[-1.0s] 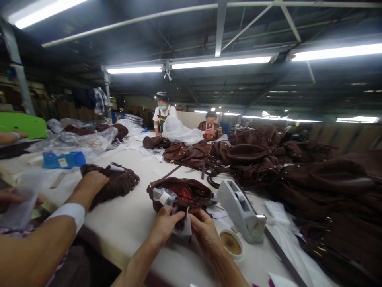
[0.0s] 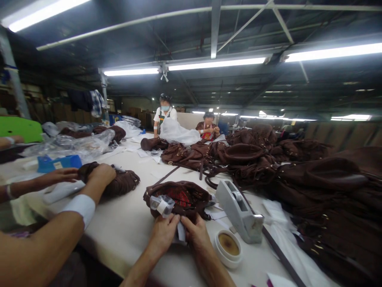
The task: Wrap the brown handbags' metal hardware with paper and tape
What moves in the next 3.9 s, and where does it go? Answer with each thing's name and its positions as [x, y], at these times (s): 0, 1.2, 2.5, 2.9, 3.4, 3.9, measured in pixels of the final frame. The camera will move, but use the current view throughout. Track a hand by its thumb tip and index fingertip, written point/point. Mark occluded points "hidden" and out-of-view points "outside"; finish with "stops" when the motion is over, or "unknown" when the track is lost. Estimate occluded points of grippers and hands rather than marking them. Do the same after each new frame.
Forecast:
left hand: [178, 215]/[177, 227] [179, 219]/[175, 227] [183, 216]/[179, 214] [182, 212]/[182, 212] [178, 221]/[178, 222] [183, 220]/[183, 221]
right hand: [182, 215]/[182, 213] [184, 220]/[180, 215] [181, 230]/[176, 215] [179, 226]/[175, 219] [178, 213]/[175, 209] [179, 215]/[181, 209]

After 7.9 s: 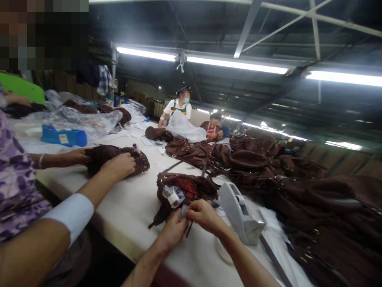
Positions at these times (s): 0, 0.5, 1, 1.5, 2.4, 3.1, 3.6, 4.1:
brown handbag with red lining: [186, 194] [186, 195] [188, 197] [188, 197] [190, 197] [190, 197] [187, 196] [177, 189]
small white wrapping paper: [184, 212] [188, 212] [196, 222] [197, 223] [198, 231] [203, 220] [195, 217] [195, 217]
right hand: [190, 214]/[188, 220] [191, 215]/[190, 222] [195, 228]/[190, 223] [189, 221]/[189, 214] [193, 215]/[192, 223] [188, 216]/[191, 222] [207, 213]/[201, 204] [203, 198]/[196, 185]

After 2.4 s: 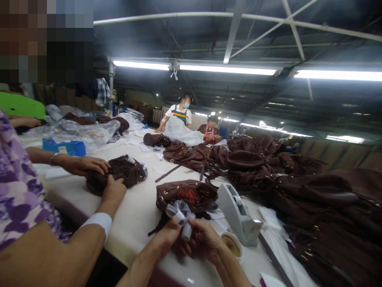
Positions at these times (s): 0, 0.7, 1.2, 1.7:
brown handbag with red lining: [186, 201] [186, 200] [184, 200] [173, 193]
small white wrapping paper: [187, 230] [192, 221] [185, 218] [185, 218]
left hand: [189, 212]/[195, 233] [193, 224]/[192, 222] unknown
right hand: [189, 218]/[190, 226] [186, 219]/[189, 226] [204, 215]/[198, 207] [200, 200]/[192, 189]

